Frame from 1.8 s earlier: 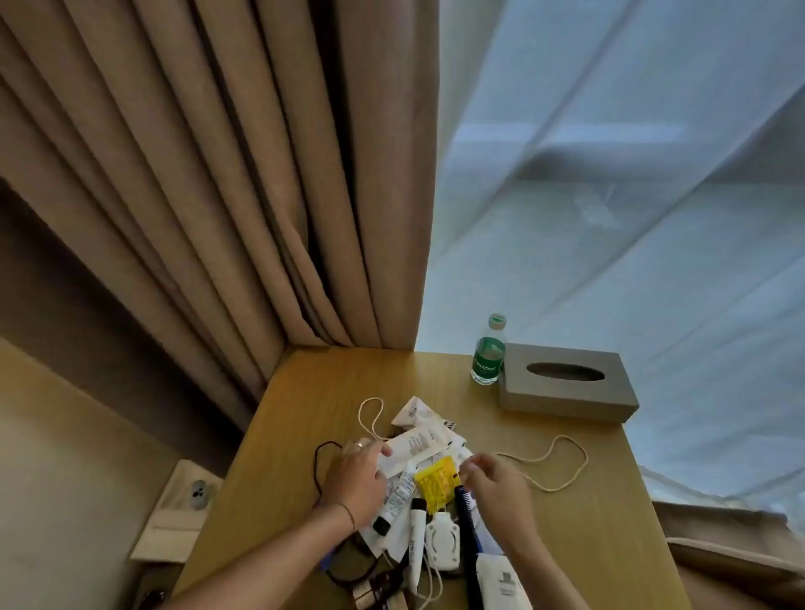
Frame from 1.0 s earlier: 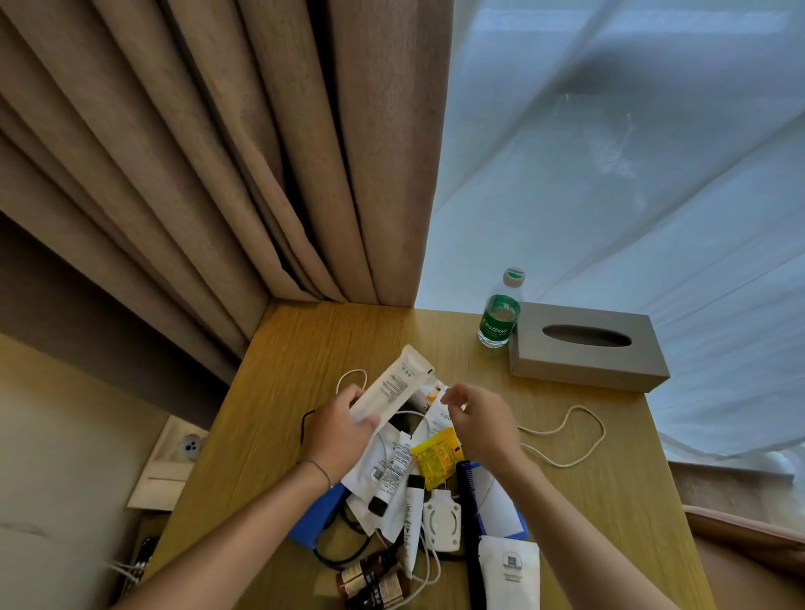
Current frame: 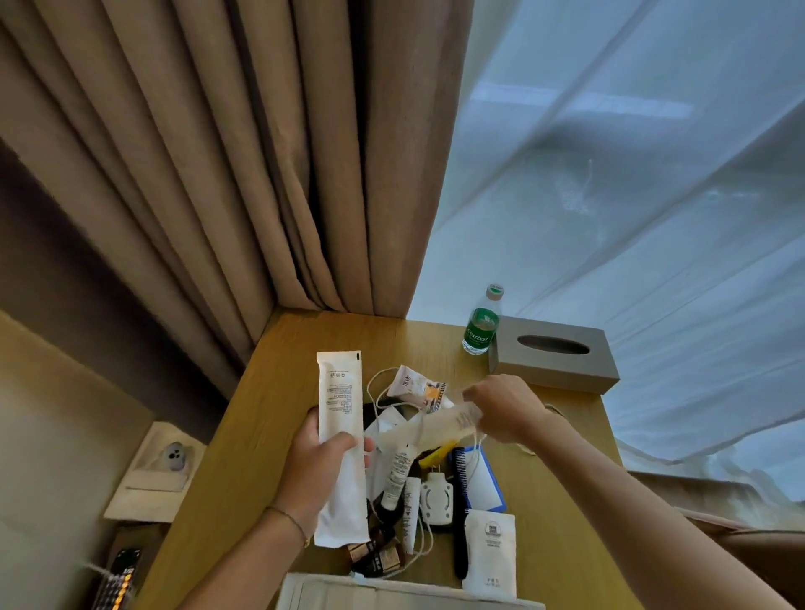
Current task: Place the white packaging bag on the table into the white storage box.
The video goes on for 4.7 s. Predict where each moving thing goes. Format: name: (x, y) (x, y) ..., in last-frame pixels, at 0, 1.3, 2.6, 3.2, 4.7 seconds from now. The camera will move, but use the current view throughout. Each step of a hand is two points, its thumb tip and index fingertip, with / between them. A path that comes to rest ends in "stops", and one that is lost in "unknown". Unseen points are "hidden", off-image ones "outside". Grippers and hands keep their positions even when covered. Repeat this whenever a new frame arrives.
long white packet: (341, 450) outside outside outside outside
long white packet: (428, 430) outside outside stops
left hand: (352, 437)/(351, 409) (297, 599)/(317, 606) outside outside (391, 496)/(404, 494)
right hand: (478, 416)/(469, 405) outside outside outside (480, 472)/(469, 479)

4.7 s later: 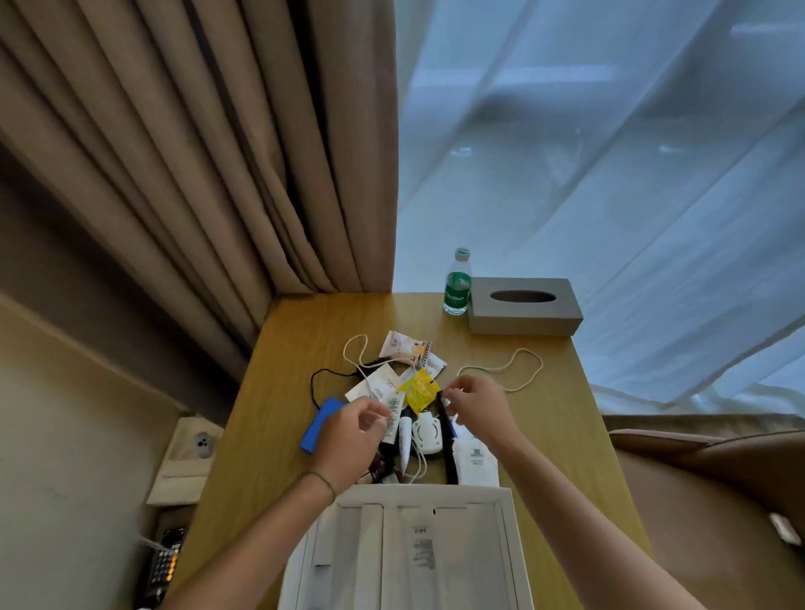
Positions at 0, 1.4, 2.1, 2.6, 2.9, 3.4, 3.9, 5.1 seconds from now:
long white packet: (419, 371) (416, 365) (470, 335) (472, 397) (462, 491) (454, 596) (458, 598) (452, 592)
small white sachet: (375, 387) (379, 388) (393, 373) (379, 388) (374, 432) (376, 472) (383, 508) outside
left hand: (380, 420)/(390, 417) (380, 395)/(368, 375) (381, 365)/(377, 372) (360, 383)/(363, 386) (350, 428)/(351, 430) (347, 476)/(347, 472) (354, 512)/(349, 501) outside/(417, 575)
right hand: (452, 396)/(444, 401) (450, 348)/(446, 352) (521, 308)/(516, 313) (502, 364)/(521, 329) (462, 451)/(459, 429) (444, 550)/(441, 521) (428, 563)/(423, 551) (461, 563)/(449, 541)

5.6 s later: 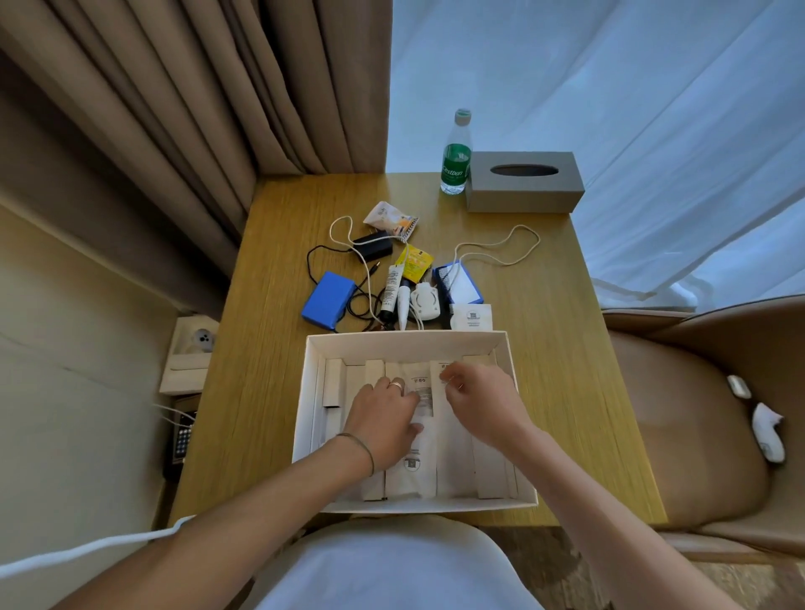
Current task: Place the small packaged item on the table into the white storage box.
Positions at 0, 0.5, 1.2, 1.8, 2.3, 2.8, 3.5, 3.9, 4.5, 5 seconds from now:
small white sachet: (472, 318) (472, 318) (475, 321) (470, 268) (462, 279) (454, 267) (411, 381) (404, 389) stops
yellow tea bag packet: (414, 262) (414, 262) (414, 262) (414, 262) (425, 263) (410, 238) (349, 287) (360, 321) (382, 388) (443, 448)
left hand: (423, 417)/(417, 394) (421, 304)/(431, 297) (392, 301)/(402, 295) (401, 267)/(411, 264) (422, 272)/(411, 255) (411, 232)/(415, 236) (348, 286)/(352, 266) (355, 322)/(354, 301) (377, 383)/(377, 372) (442, 442)/(442, 425)
right hand: (457, 380)/(443, 371) (484, 288)/(468, 283) (477, 322)/(487, 322) (477, 259)/(486, 247) (463, 277)/(476, 256) (454, 265)/(457, 255) (417, 380)/(411, 367) (408, 388)/(406, 376) (412, 377)/(433, 376) (460, 377)/(462, 387)

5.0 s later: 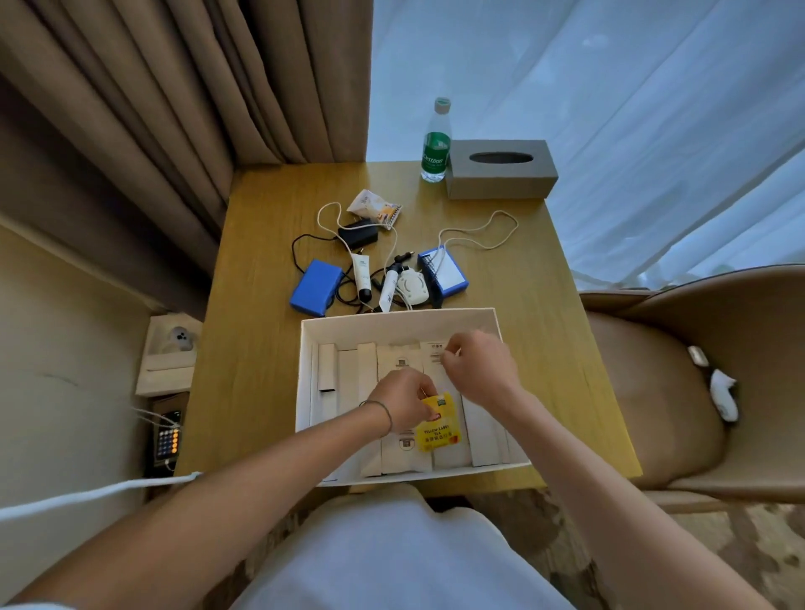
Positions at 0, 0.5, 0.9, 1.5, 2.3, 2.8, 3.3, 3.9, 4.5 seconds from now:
yellow tea bag packet: (435, 423) (450, 443) stops
white and orange snack packet: (374, 208) (374, 208) (374, 208) (374, 208) (365, 204) (383, 199) (418, 222) (442, 274) (439, 373)
white tube with black cap: (389, 288) (389, 288) (389, 288) (389, 288) (389, 288) (389, 288) (394, 277) (390, 271) (368, 311)
left hand: (436, 415)/(435, 400) (444, 422)/(447, 420) (443, 372)/(451, 366) (353, 280)/(368, 277) (335, 287)/(345, 283) (354, 281)/(364, 280) (403, 283)/(387, 270) (394, 273)/(390, 258) (374, 314)/(366, 297)
right hand: (452, 351)/(454, 361) (467, 352)/(465, 361) (470, 317)/(463, 314) (415, 258)/(408, 266) (367, 197)/(372, 183) (382, 193)/(390, 175) (414, 204)/(413, 208) (445, 262)/(440, 272) (435, 349)/(440, 335)

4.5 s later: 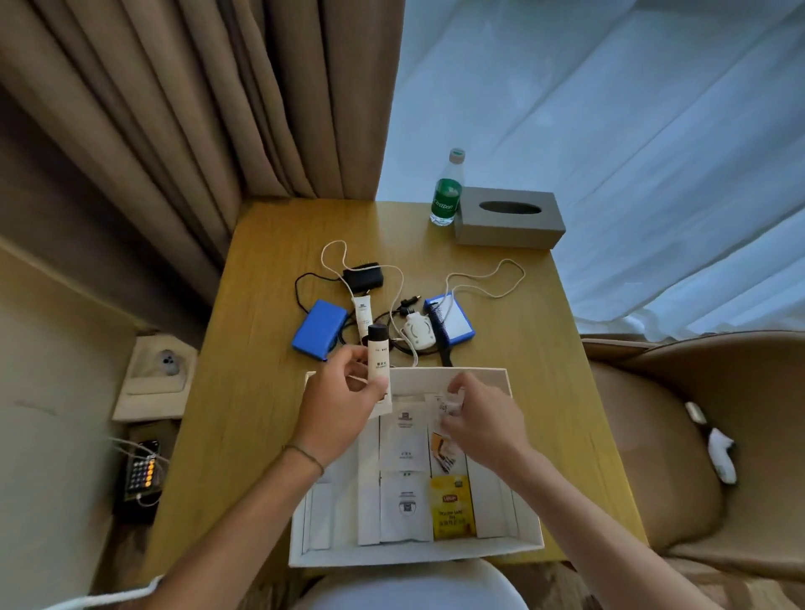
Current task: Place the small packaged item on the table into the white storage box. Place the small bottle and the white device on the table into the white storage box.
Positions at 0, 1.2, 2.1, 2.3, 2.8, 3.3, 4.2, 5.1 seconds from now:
white and orange snack packet: (447, 434) (441, 413) (441, 426) stops
white tube with black cap: (379, 369) (348, 490) (344, 515) (346, 498) stops
white tube with black cap: (364, 313) (364, 313) (364, 313) (364, 313) (363, 314) (373, 310) (411, 306) (382, 421)
small brown bottle: (365, 366) (365, 366) (365, 366) (365, 366) (365, 366) (365, 366) (368, 367) (333, 330)
left hand: (385, 374)/(378, 354) (350, 466)/(368, 452) (374, 439)/(376, 434) (382, 398)/(389, 398) (325, 339)/(335, 339) (335, 347)/(343, 351) (377, 368)/(363, 361) (336, 325)/(331, 320)
right hand: (445, 410)/(451, 396) (427, 431)/(420, 420) (435, 376)/(423, 372) (418, 329)/(407, 331) (360, 322)/(376, 325) (366, 309)/(378, 323) (415, 314)/(421, 321) (379, 457)/(378, 447)

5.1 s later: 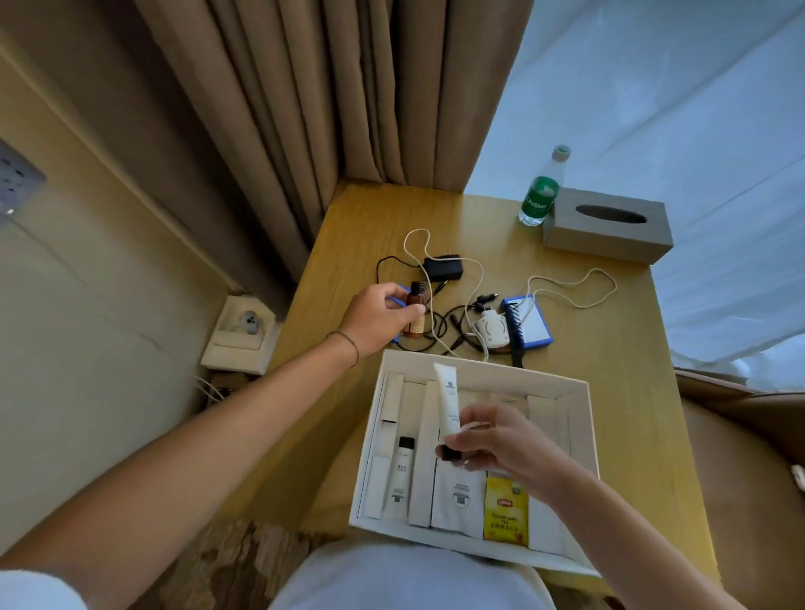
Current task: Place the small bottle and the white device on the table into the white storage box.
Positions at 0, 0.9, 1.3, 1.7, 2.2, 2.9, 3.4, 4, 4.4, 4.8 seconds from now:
white tube with black cap: (449, 410) (404, 475) stops
small brown bottle: (415, 312) (416, 355) (434, 388) hidden hidden (413, 408) stops
small brown bottle: (454, 357) (454, 357) (454, 357) (454, 357) (454, 357) (454, 357) (454, 357) (458, 361) (464, 356) (455, 322)
white plug-in device: (492, 328) (492, 328) (492, 328) (492, 328) (492, 328) (492, 328) (485, 331) (514, 300) (527, 313) (517, 312)
left hand: (419, 308)/(414, 302) (424, 353)/(429, 328) (436, 394)/(438, 376) (419, 402)/(421, 402) (437, 403)/(432, 395) (457, 308)/(461, 310) (449, 312)/(451, 314) (453, 354)/(453, 358) (458, 363)/(464, 349) (466, 312)/(463, 301)
right hand: (445, 443)/(444, 433) (404, 501)/(418, 515) (449, 461)/(440, 473) (462, 465)/(450, 475) (479, 434)/(465, 442) (500, 310)/(491, 310) (495, 332)/(487, 314) (504, 317)/(510, 276) (510, 329)/(519, 289) (499, 327)/(507, 291)

